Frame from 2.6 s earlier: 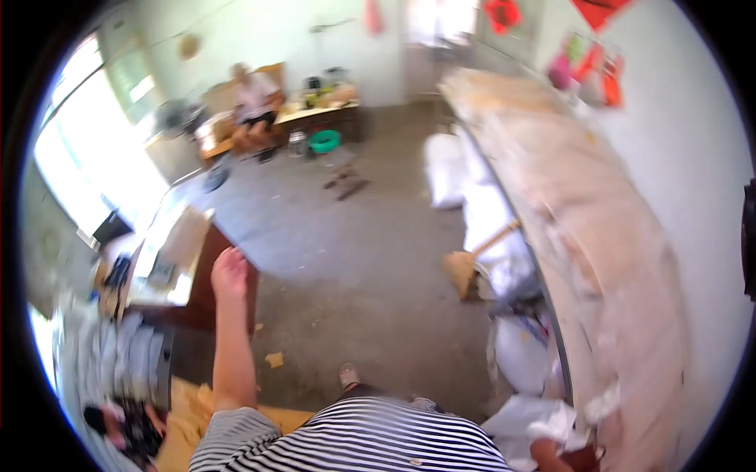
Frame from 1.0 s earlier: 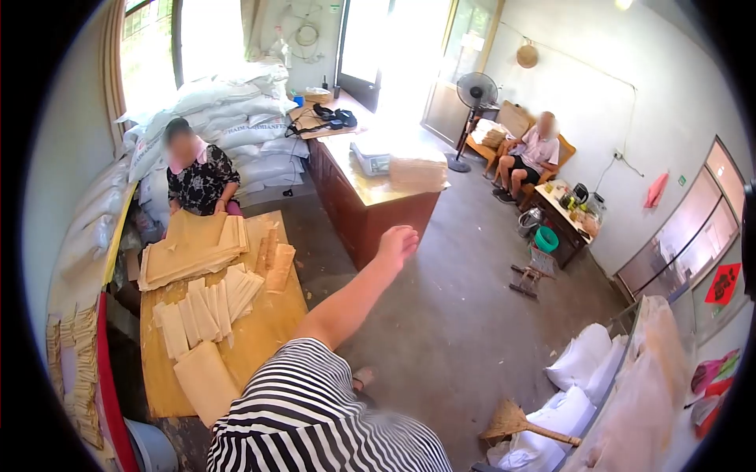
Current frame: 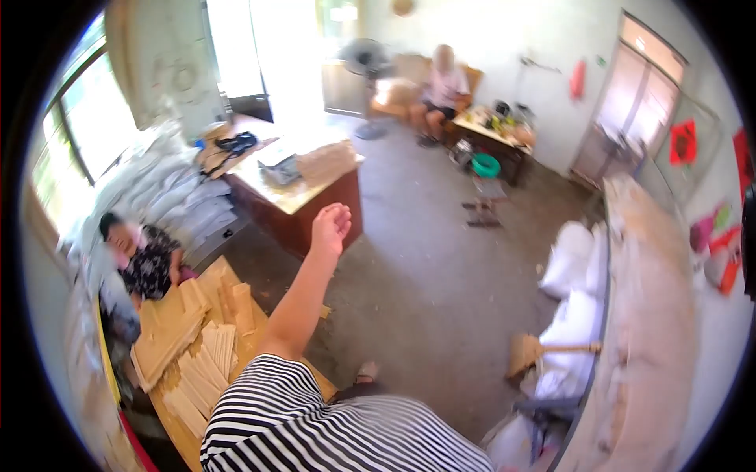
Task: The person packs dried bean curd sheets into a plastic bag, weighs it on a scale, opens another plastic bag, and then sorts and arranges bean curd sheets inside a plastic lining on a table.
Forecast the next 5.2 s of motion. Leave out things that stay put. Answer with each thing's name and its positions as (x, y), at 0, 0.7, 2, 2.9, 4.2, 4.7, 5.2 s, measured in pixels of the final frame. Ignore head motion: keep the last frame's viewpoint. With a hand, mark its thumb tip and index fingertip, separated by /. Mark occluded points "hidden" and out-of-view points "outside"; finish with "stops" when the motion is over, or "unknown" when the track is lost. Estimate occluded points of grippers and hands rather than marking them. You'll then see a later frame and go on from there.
clear plastic bag: hidden (445, 250) (410, 161) (391, 145) (472, 151) (396, 122) (375, 126)
left hand: (337, 209)/(338, 204) (372, 161)/(377, 133) (326, 118)/(313, 103) (331, 102)/(326, 91) (381, 106)/(383, 98) (392, 114)/(396, 100) (368, 118)/(368, 116)
right hand: (502, 467)/(506, 466) (466, 222)/(483, 207) (409, 144)/(417, 136) (392, 126)/(403, 123) (488, 134)/(499, 134) (387, 129)/(381, 125) (395, 118)/(391, 117)

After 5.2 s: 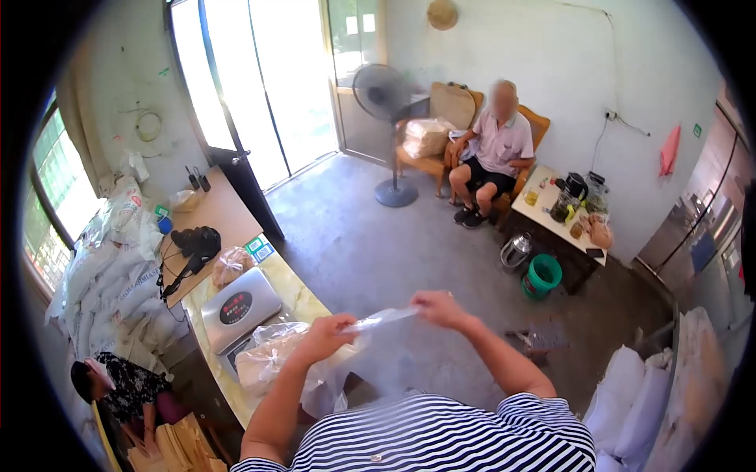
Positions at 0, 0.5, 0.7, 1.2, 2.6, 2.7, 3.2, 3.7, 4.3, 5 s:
clear plastic bag: (372, 348) (379, 343) (392, 350) (354, 366) (359, 357) (366, 355) (375, 360) (389, 366) (389, 345) (377, 327)
left hand: (355, 337)/(356, 325) (370, 319)/(375, 330) (380, 326)/(390, 329) (329, 321)/(338, 320) (278, 291)/(273, 279) (256, 280)/(250, 270) (233, 237)/(223, 230) (265, 224)/(249, 220) (249, 232)/(238, 230) (311, 283)/(314, 280)
right hand: (419, 310)/(412, 304) (543, 260)/(541, 253) (428, 338)/(423, 322) (397, 340)/(395, 345) (386, 336)/(388, 351) (390, 335)/(390, 346) (394, 353)/(400, 356) (407, 346)/(412, 353) (395, 330)/(394, 334) (384, 309)/(384, 320)

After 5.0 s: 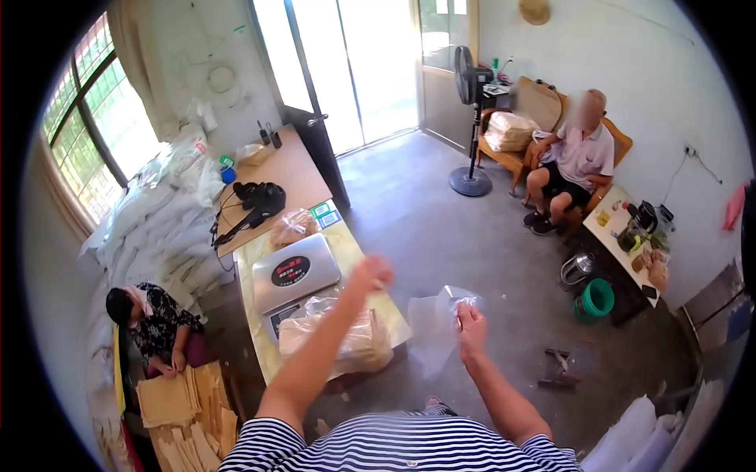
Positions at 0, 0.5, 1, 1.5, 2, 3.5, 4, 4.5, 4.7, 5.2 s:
clear plastic bag: (439, 324) (419, 350) (410, 348) (411, 328) (441, 322) (444, 357) (431, 375) (429, 368) stops
left hand: (383, 266)/(385, 263) (414, 360)/(412, 350) (388, 336)/(390, 328) (340, 311)/(339, 307) (416, 351)/(398, 307) (375, 336)/(383, 328) (325, 252)/(331, 245) (315, 255)/(321, 248) (309, 260)/(316, 253) (344, 262)/(349, 255)
right hand: (451, 308)/(448, 319) (406, 338)/(405, 344) (410, 348)/(415, 351) (480, 325)/(476, 330) (494, 299)/(492, 291) (516, 325)/(513, 323) (484, 351)/(477, 356) (476, 340)/(473, 344) (476, 334)/(473, 339) (480, 333)/(476, 337)

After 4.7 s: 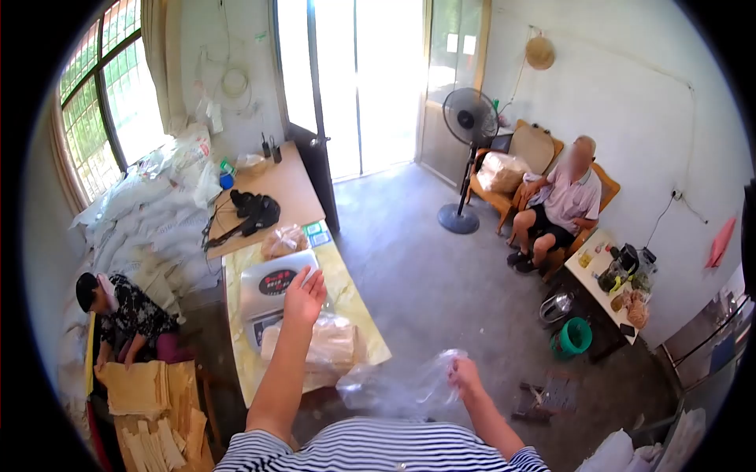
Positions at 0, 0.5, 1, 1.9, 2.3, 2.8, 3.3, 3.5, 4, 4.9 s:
clear plastic bag: (405, 385) (406, 388) (408, 382) (434, 384) (448, 388) (445, 385) (448, 386) (451, 386) (450, 388) hidden
left hand: (303, 271)/(309, 266) (335, 277)/(339, 272) (396, 356)/(399, 339) (355, 245)/(348, 233) (356, 239)/(349, 229) (358, 238)/(348, 227) (354, 247)/(346, 237) (363, 245)/(352, 233) (371, 247)/(354, 228) unknown
right hand: (453, 358)/(450, 363) (457, 358)/(453, 361) (428, 344)/(426, 350) (481, 361)/(478, 360) (484, 361)/(483, 361) (485, 362)/(483, 363) (482, 363)/(482, 362) (486, 363)/(486, 363) (484, 366)/(484, 366) (453, 350)/(448, 348)

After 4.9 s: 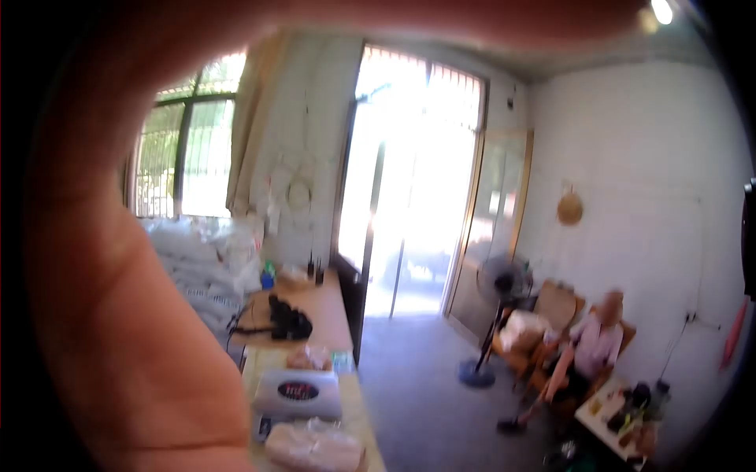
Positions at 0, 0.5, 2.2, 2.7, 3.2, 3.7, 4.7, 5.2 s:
clear plastic bag: hidden hidden outside outside outside (503, 463) (468, 466) (460, 466)

